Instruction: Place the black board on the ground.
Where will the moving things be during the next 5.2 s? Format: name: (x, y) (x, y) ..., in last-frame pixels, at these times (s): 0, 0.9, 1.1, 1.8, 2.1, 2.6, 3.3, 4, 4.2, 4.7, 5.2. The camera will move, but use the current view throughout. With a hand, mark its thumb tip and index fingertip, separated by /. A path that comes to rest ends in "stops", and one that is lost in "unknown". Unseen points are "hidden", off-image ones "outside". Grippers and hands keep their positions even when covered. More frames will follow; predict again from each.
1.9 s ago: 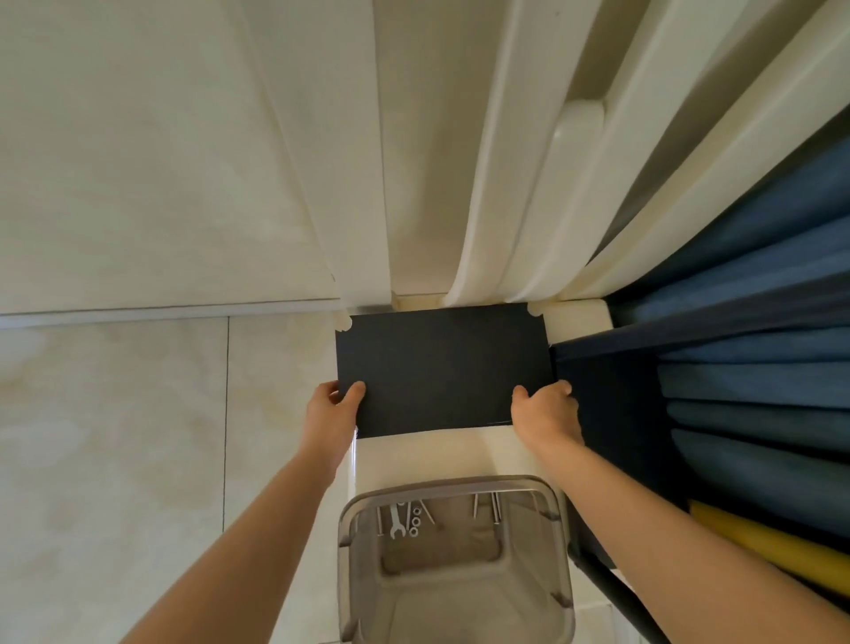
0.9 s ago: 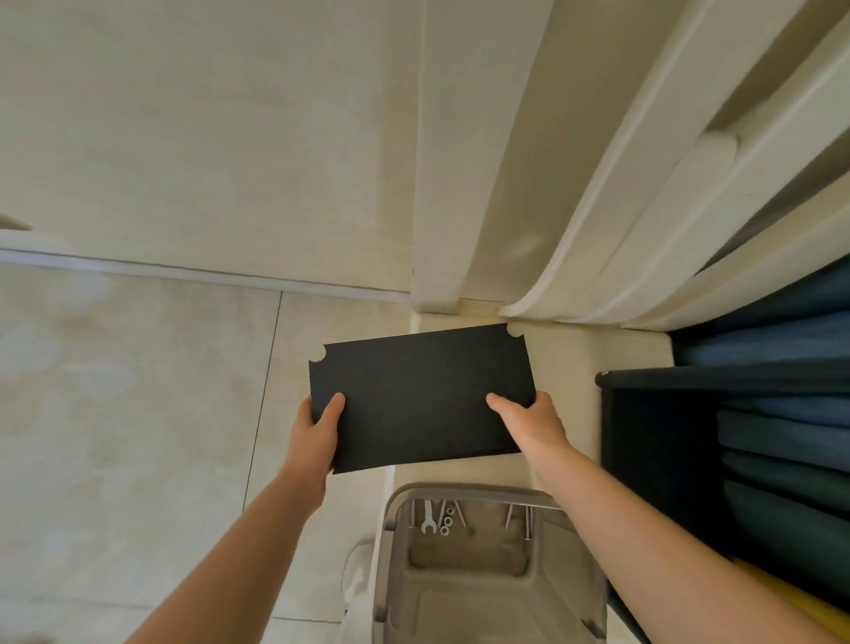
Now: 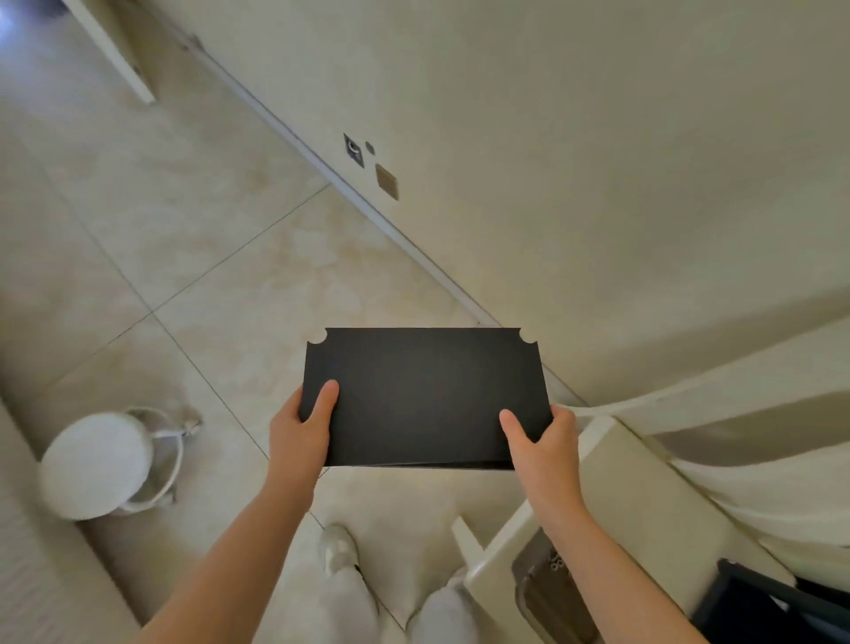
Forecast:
stack of black notched boards: (422, 396) (124, 288) (126, 207) (135, 81) (155, 81) (210, 156) (244, 219) (245, 225) (246, 226) (250, 219) (250, 219)
left hand: (327, 380)/(330, 379) outside outside (51, 111)/(50, 128) (86, 105)/(84, 123) (165, 173)/(166, 187) (213, 235)/(214, 247) (220, 237)/(216, 249) (221, 243)/(217, 250) (198, 205)/(195, 206) (127, 101)/(129, 109)
right hand: (504, 411)/(534, 403) (237, 262)/(275, 244) (225, 171)/(263, 156) (193, 47)/(223, 49) (203, 51)/(230, 52) (242, 135)/(259, 135) (267, 201)/(278, 198) (269, 210)/(280, 206) (269, 212)/(281, 207) (256, 172)/(262, 175) (193, 88)/(198, 96)

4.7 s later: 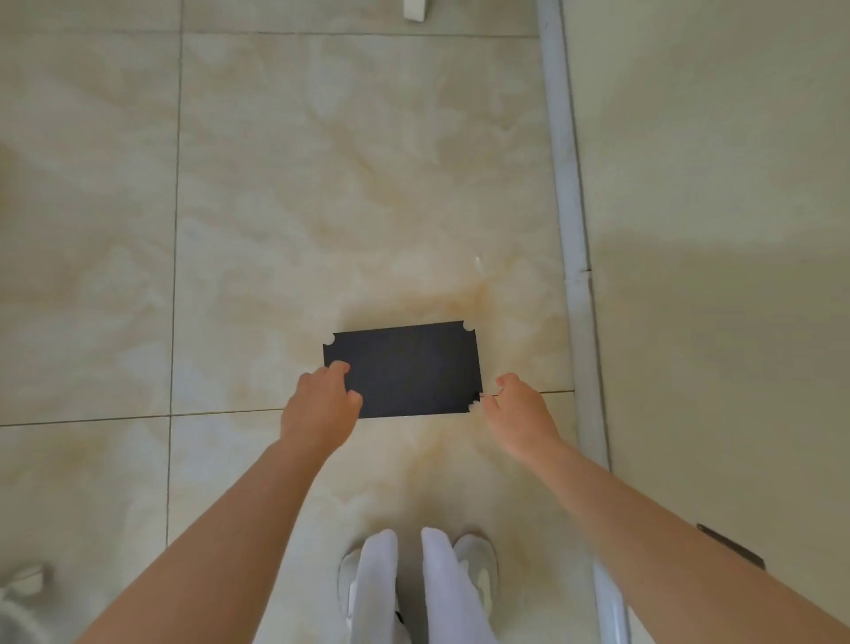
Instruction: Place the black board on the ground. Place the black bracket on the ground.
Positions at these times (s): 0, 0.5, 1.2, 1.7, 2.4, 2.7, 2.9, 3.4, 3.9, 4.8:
left hand: (344, 387)/(340, 361) (308, 445)/(309, 390) unknown
right hand: (493, 394)/(498, 388) (609, 508)/(578, 455) unknown

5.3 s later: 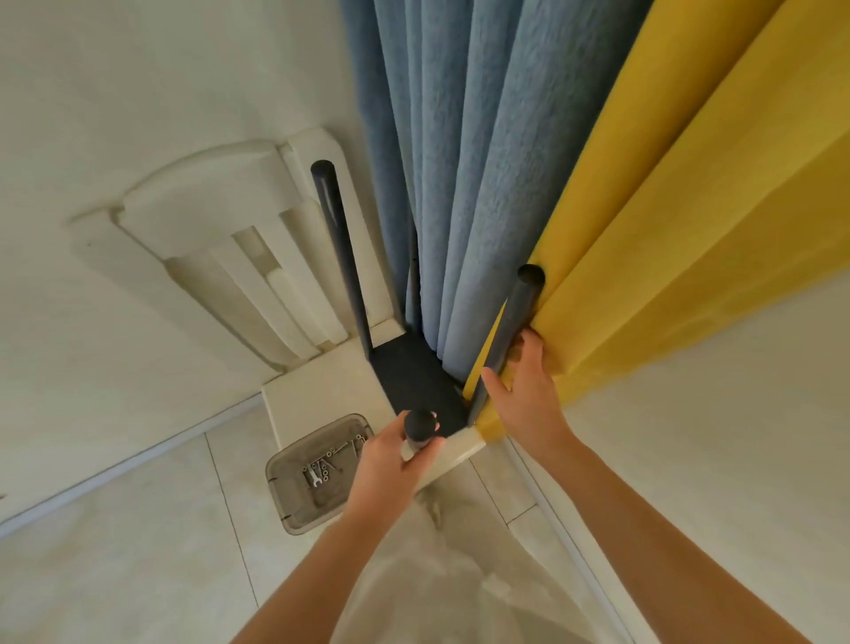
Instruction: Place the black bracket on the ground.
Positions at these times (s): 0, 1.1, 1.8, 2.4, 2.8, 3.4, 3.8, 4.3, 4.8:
black four-legged bracket: (417, 378) (429, 427) (429, 519) outside outside outside outside outside outside
left hand: (440, 439)/(433, 423) (385, 418)/(370, 404) outside unknown
right hand: (484, 366)/(518, 325) (494, 366)/(497, 308) (473, 545)/(453, 372) unknown

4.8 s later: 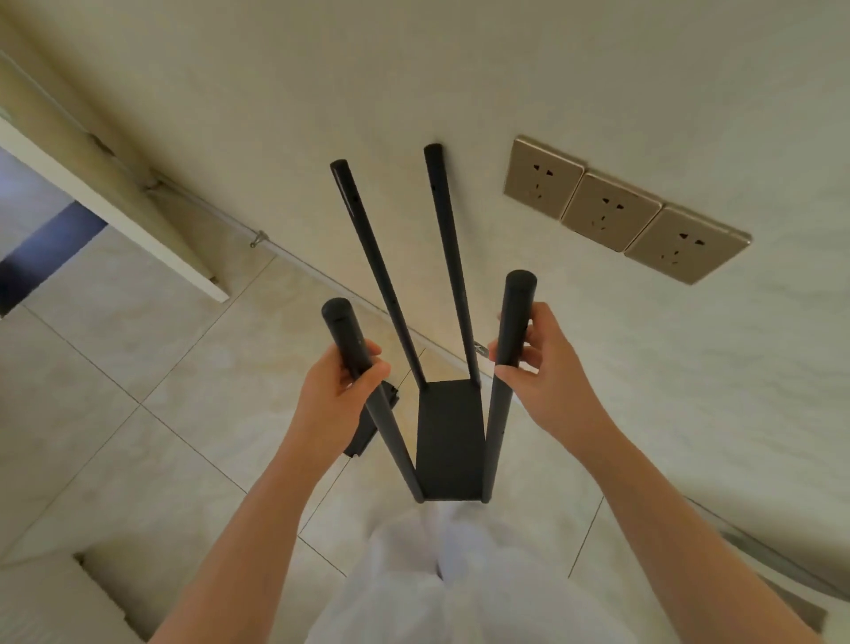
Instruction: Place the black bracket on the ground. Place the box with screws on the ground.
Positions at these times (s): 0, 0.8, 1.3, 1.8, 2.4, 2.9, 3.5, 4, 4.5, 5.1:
black four-legged bracket: (450, 440) (425, 465) (432, 455) (442, 465) (444, 459) (441, 453) (447, 454) (446, 454) (454, 450) (454, 450)
left hand: (383, 359)/(377, 350) (384, 416)/(388, 399) (391, 430)/(393, 422) (392, 444)/(397, 433) (392, 461)/(396, 446) (386, 490)/(390, 474) (396, 509)/(397, 488) (383, 506)/(389, 495) (418, 493)/(426, 486) outside
right hand: (488, 358)/(505, 317) (464, 460)/(461, 435) (464, 465)/(465, 450) (461, 480)/(464, 465) (461, 493)/(464, 479) (441, 523)/(448, 507) (452, 546)/(455, 526) (454, 552)/(465, 531) (478, 620)/(484, 599) outside

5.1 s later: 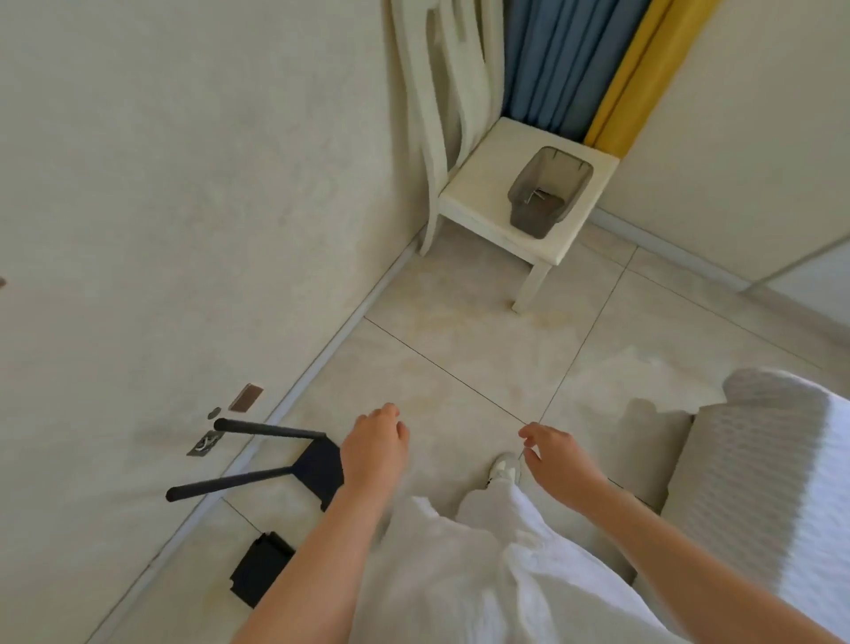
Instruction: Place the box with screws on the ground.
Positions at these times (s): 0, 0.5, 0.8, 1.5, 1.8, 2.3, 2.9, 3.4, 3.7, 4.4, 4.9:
translucent plastic box with screws: (549, 191) (549, 191) (549, 191) (549, 191) (549, 191) (549, 191) (551, 190) (572, 157) (583, 176) (579, 354) (447, 407)
left hand: (396, 415)/(394, 407) (524, 309)/(520, 305) (547, 244)/(543, 245) (544, 156)/(539, 164) (540, 173)/(537, 184) (541, 204)/(523, 211) (531, 215)/(532, 215) (554, 195)/(558, 195) (580, 231)/(591, 235) (615, 431)/(642, 435) (473, 487)/(487, 492)
right hand: (531, 443)/(520, 431) (642, 327)/(629, 322) (656, 252)/(646, 252) (643, 140)/(631, 148) (625, 131)/(616, 138) (581, 155)/(577, 155) (568, 159)/(568, 163) (579, 116)/(579, 117) (575, 123)/(574, 122) (528, 290)/(527, 289) (407, 342)/(404, 341)

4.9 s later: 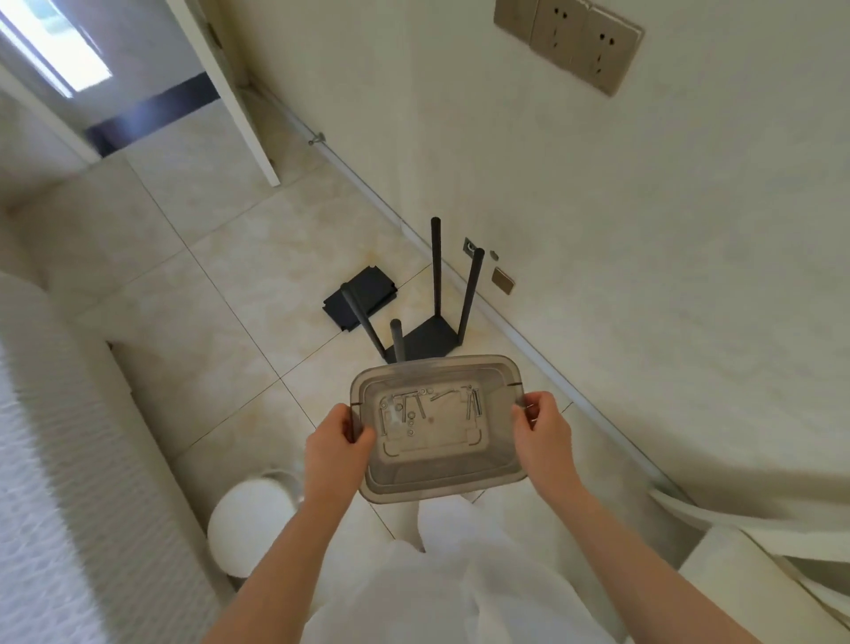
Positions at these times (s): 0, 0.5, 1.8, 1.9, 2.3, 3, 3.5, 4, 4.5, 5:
translucent plastic box with screws: (440, 426) (445, 323) (449, 417) (454, 419) (464, 419) stops
left hand: (364, 430)/(355, 438) (385, 322)/(377, 325) (416, 400)/(409, 402) (425, 403)/(419, 405) (443, 414)/(435, 418) (440, 419)/(431, 424) (447, 402)/(450, 402) (448, 399)/(449, 401) (425, 394)/(429, 391) (371, 359)/(373, 361)
right hand: (515, 405)/(517, 402) (518, 316)/(518, 313) (505, 438)/(510, 437) (507, 440)/(513, 437) (505, 428)/(509, 424) (500, 417)/(508, 412) (467, 437)/(482, 441) (472, 433)/(487, 433) (467, 428)/(484, 428) (423, 381)/(433, 372)

